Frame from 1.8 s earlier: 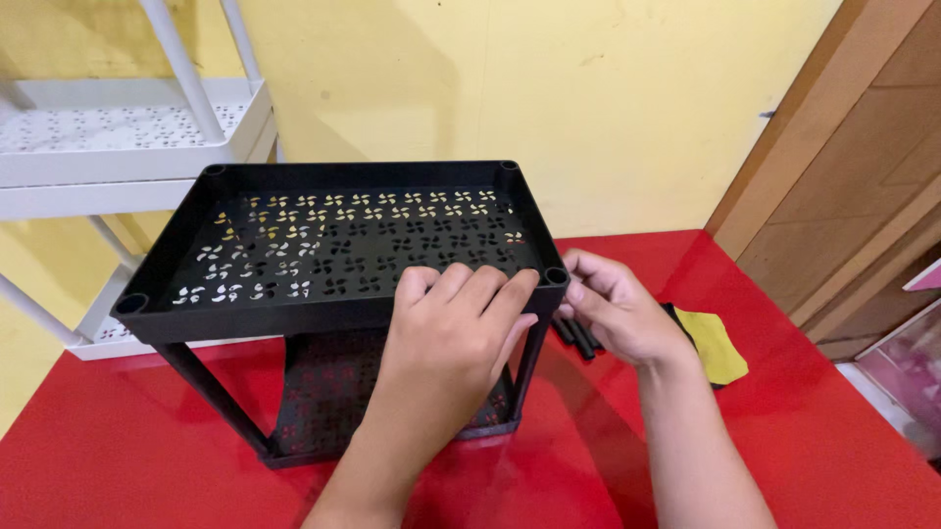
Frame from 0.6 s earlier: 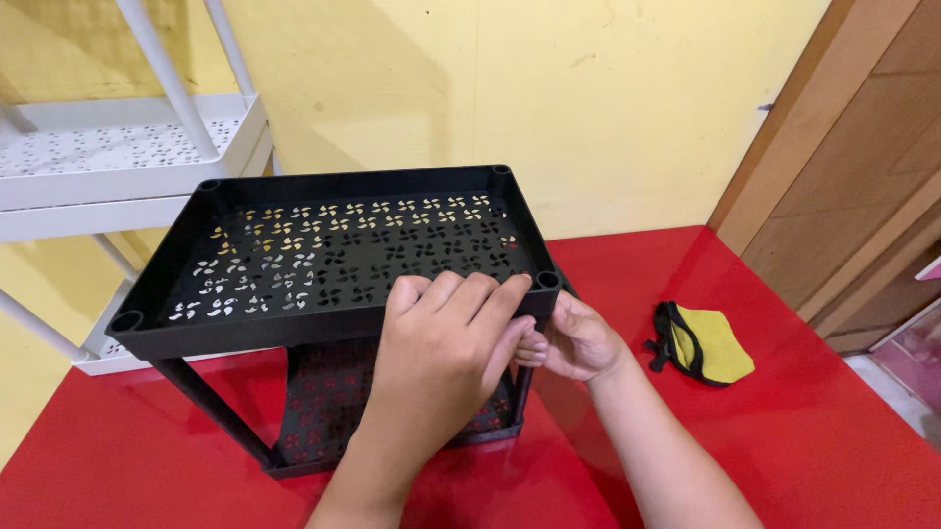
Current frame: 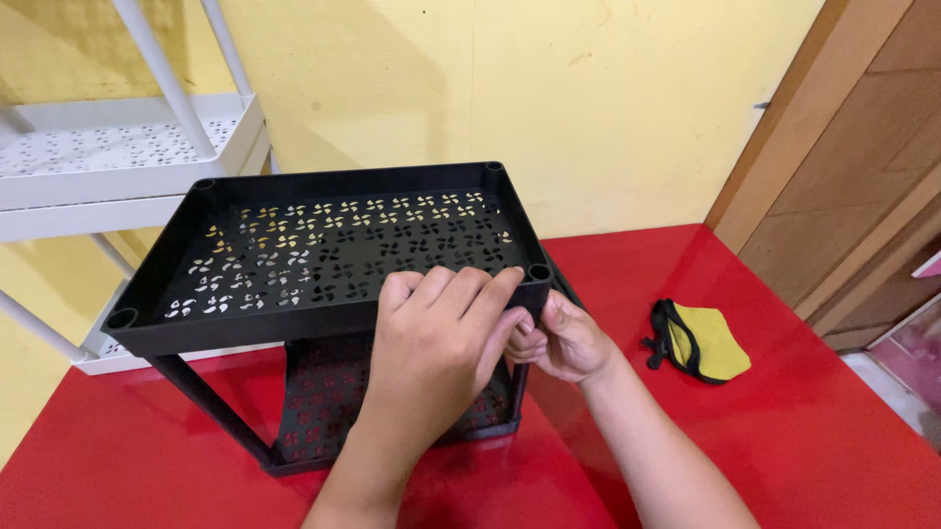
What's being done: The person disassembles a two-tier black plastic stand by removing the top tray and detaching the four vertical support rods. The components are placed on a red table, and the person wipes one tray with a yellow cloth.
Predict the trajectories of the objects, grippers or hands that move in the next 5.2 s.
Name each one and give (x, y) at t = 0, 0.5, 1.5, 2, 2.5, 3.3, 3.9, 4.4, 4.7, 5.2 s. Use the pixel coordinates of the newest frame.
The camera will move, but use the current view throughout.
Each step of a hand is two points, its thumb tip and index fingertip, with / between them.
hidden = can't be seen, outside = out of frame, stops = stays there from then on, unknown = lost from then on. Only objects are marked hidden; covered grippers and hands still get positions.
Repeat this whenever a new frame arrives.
black perforated plastic tray: (335, 251) (335, 247) (329, 247) (330, 249) (331, 249) (354, 243) (334, 258) (320, 271) (326, 263) (333, 263)
black stand base with four upright rods: (368, 397) (376, 406) (367, 405) (370, 406) (371, 406) (377, 403) (329, 427) (314, 439) (324, 437) (330, 431)
left hand: (520, 317)/(514, 271) (497, 304)/(505, 248) (499, 301)/(504, 252) (501, 301)/(507, 251) (497, 304)/(502, 254) (298, 345)/(244, 273) (161, 384)/(187, 375) (122, 397)/(141, 370) (138, 384)/(150, 355) (145, 384)/(156, 355)
right hand: (563, 305)/(539, 336) (562, 281)/(518, 301) (533, 292)/(517, 292) (533, 289)/(517, 294) (541, 290)/(515, 292) (547, 282)/(524, 295) (601, 258)/(601, 255) (478, 301)/(488, 275) (484, 297)/(495, 289) (491, 295)/(508, 287)

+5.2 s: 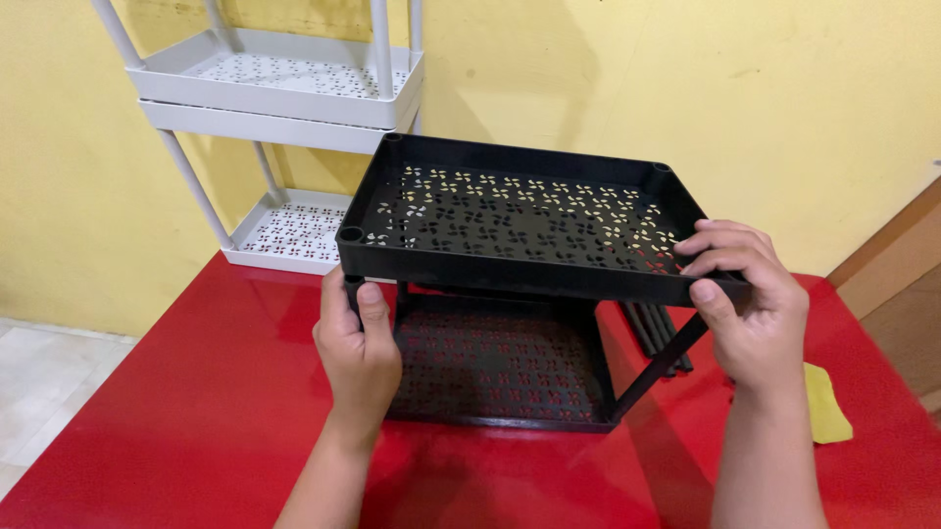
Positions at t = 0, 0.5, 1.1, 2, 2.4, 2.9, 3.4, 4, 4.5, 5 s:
black perforated plastic tray: (529, 217) (551, 222) (645, 266) (646, 256) (615, 296) (661, 350) (643, 333) (622, 257) (610, 248) (610, 248)
black stand base with four upright rods: (496, 363) (513, 367) (553, 404) (549, 390) (526, 420) (535, 468) (543, 471) (540, 394) (539, 378) (539, 378)
left hand: (369, 279)/(371, 259) (375, 271)/(353, 239) (413, 257)/(400, 216) (428, 365)/(421, 356) (402, 348)/(390, 336) (437, 323)/(422, 297) (457, 334)/(439, 289) (430, 372)/(424, 352) (415, 306)/(418, 267) (461, 302)/(461, 288)
right hand: (687, 279)/(692, 277) (699, 301)/(716, 303) (777, 381)/(777, 370) (821, 288)/(784, 223) (781, 339)/(767, 297) (815, 461)/(808, 417) (780, 473)/(777, 429) (766, 263)/(766, 221) (683, 281)/(689, 240) (689, 293)/(693, 263)

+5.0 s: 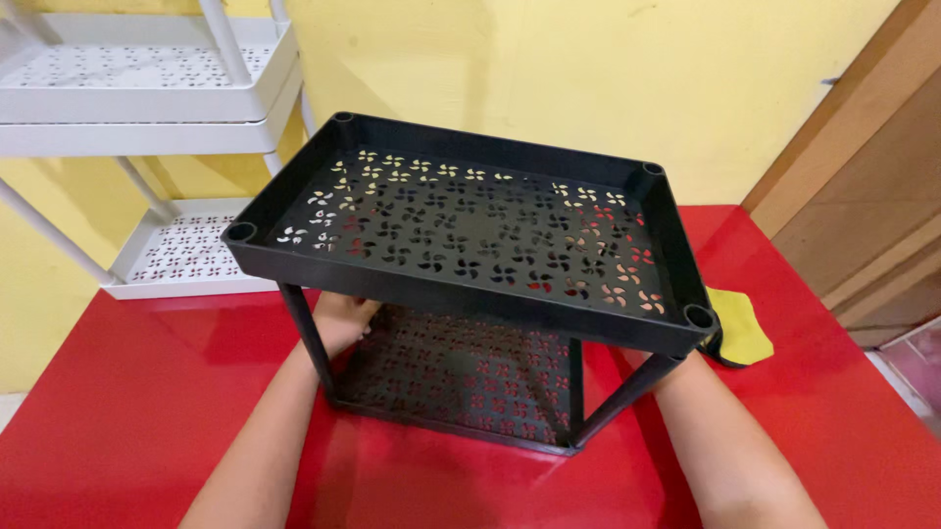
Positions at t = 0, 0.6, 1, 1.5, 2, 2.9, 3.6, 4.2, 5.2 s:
black perforated plastic tray: (478, 228) (478, 228) (478, 228) (478, 228) (478, 228) (478, 228) (478, 228) (478, 228) (453, 199)
left hand: (379, 297)/(378, 282) (377, 289)/(385, 272) (368, 293)/(370, 270) (360, 295)/(360, 274) (343, 303)/(332, 287) (166, 233)/(197, 223) (310, 357)/(318, 333) (440, 369)/(426, 344) (507, 304)/(502, 241)
right hand: (599, 247)/(600, 215) (610, 269)/(603, 245) (607, 274)/(597, 257) (611, 282)/(604, 269) (600, 275)/(606, 260) (565, 206)/(550, 190) (577, 207)/(564, 195) (589, 199)/(574, 191) (587, 207)/(565, 209)

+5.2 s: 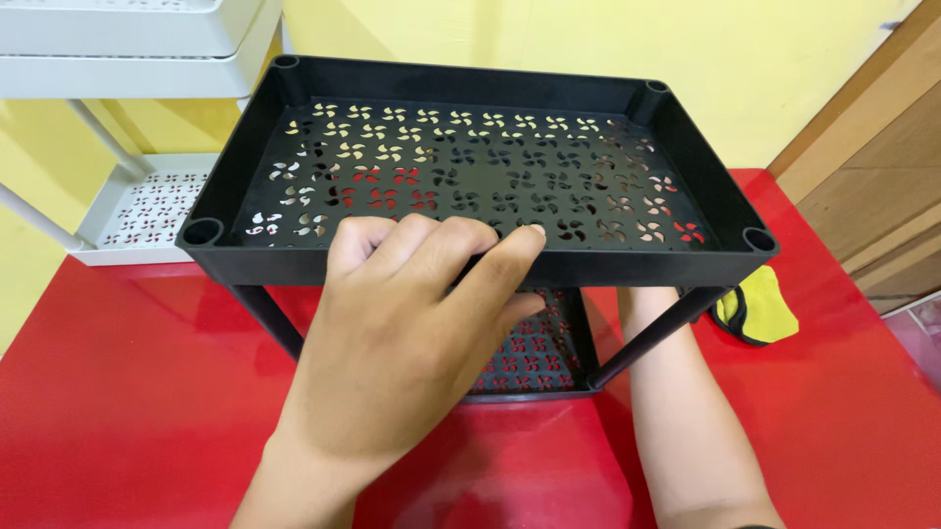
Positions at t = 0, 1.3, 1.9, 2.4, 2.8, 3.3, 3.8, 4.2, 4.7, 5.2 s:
black perforated plastic tray: (473, 173) (485, 195) (458, 204) (444, 194) (430, 206) (444, 213) (475, 205) (491, 216) (462, 195) (447, 190)
black stand base with four upright rods: (485, 345) (503, 376) (483, 395) (484, 414) (460, 392) (468, 385) (477, 383) (477, 395) (470, 392) (456, 395)
left hand: (536, 306)/(535, 230) (526, 304)/(540, 235) (469, 350)/(426, 289) (765, 417)/(738, 272) (695, 181)/(719, 161) (699, 227)/(671, 170) (677, 225)/(703, 142) (694, 229)/(720, 166) (670, 464)/(763, 301) (533, 400)/(619, 306)
right hand: (612, 178)/(586, 179) (720, 301)/(682, 266) (690, 156)/(641, 148) (701, 218)/(652, 162) (677, 210)/(623, 189) (657, 211)/(621, 206) (680, 208)/(630, 207) (671, 234)/(632, 209) (652, 259)/(634, 243) (611, 253)/(592, 238)

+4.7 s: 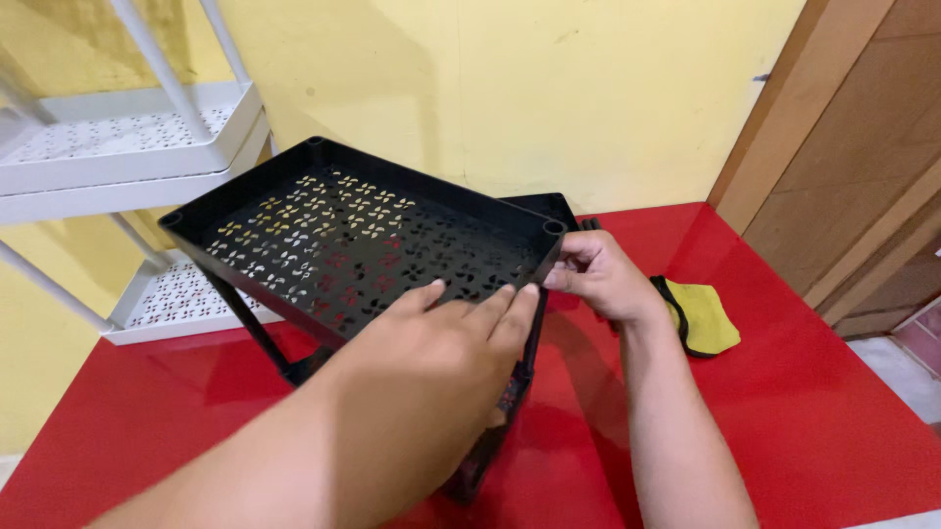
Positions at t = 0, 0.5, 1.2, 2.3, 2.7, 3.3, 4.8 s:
black perforated plastic tray: (375, 247) (333, 240) (319, 236) (302, 233) (330, 236) (387, 202) (417, 250)
black stand base with four upright rods: (412, 404) (394, 404) (385, 387) (329, 377) (346, 376) (379, 371) (415, 400)
left hand: (500, 410)/(534, 286) (402, 373)/(440, 299) (393, 349)/(383, 308) (172, 242)/(127, 215) (200, 244)/(214, 241) (259, 239)/(283, 241) (302, 248)/(306, 211)
right hand: (547, 280)/(537, 270) (502, 278)/(491, 269) (504, 251)/(483, 270) (446, 292)/(455, 244) (418, 358)/(455, 289) (509, 260)/(496, 219) (326, 387)/(298, 320)

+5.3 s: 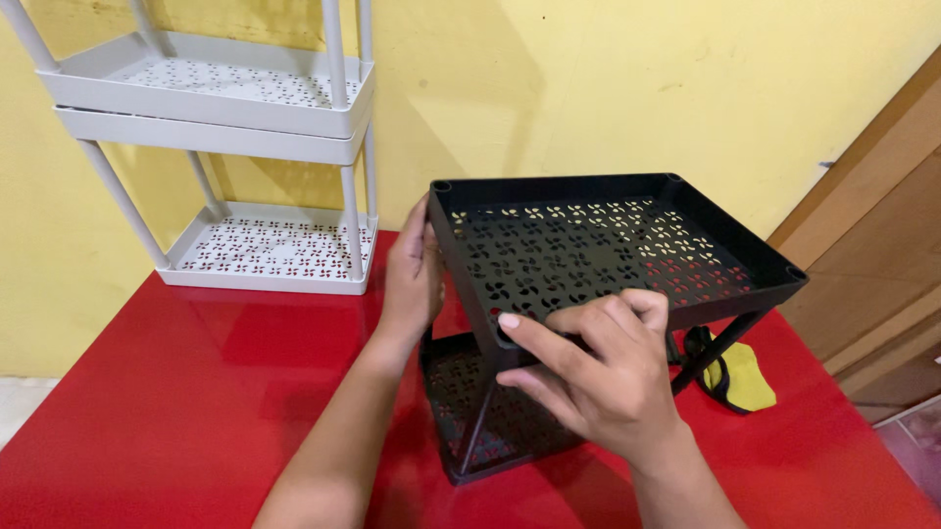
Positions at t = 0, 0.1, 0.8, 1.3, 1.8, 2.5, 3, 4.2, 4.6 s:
black perforated plastic tray: (595, 262) (595, 261) (591, 262) (574, 221) (567, 222) (532, 243) (528, 237) (505, 324) (498, 317)
black stand base with four upright rods: (529, 404) (529, 404) (537, 406) (556, 379) (555, 384) (530, 383) (525, 398) stops
left hand: (431, 221)/(441, 194) (428, 217)/(442, 199) (443, 285)/(433, 218) (464, 333)/(431, 189) (422, 232)/(402, 167) (382, 210)/(380, 166) (377, 211)/(371, 172) (493, 378)/(509, 304) (453, 374)/(455, 370)
right hand: (504, 380)/(513, 318) (506, 382)/(518, 321) (739, 285)/(783, 214) (724, 296)/(743, 253) (750, 314)/(758, 270) (683, 258)/(666, 233) (696, 249)/(700, 219) (556, 374)/(546, 290) (546, 343)/(553, 292)

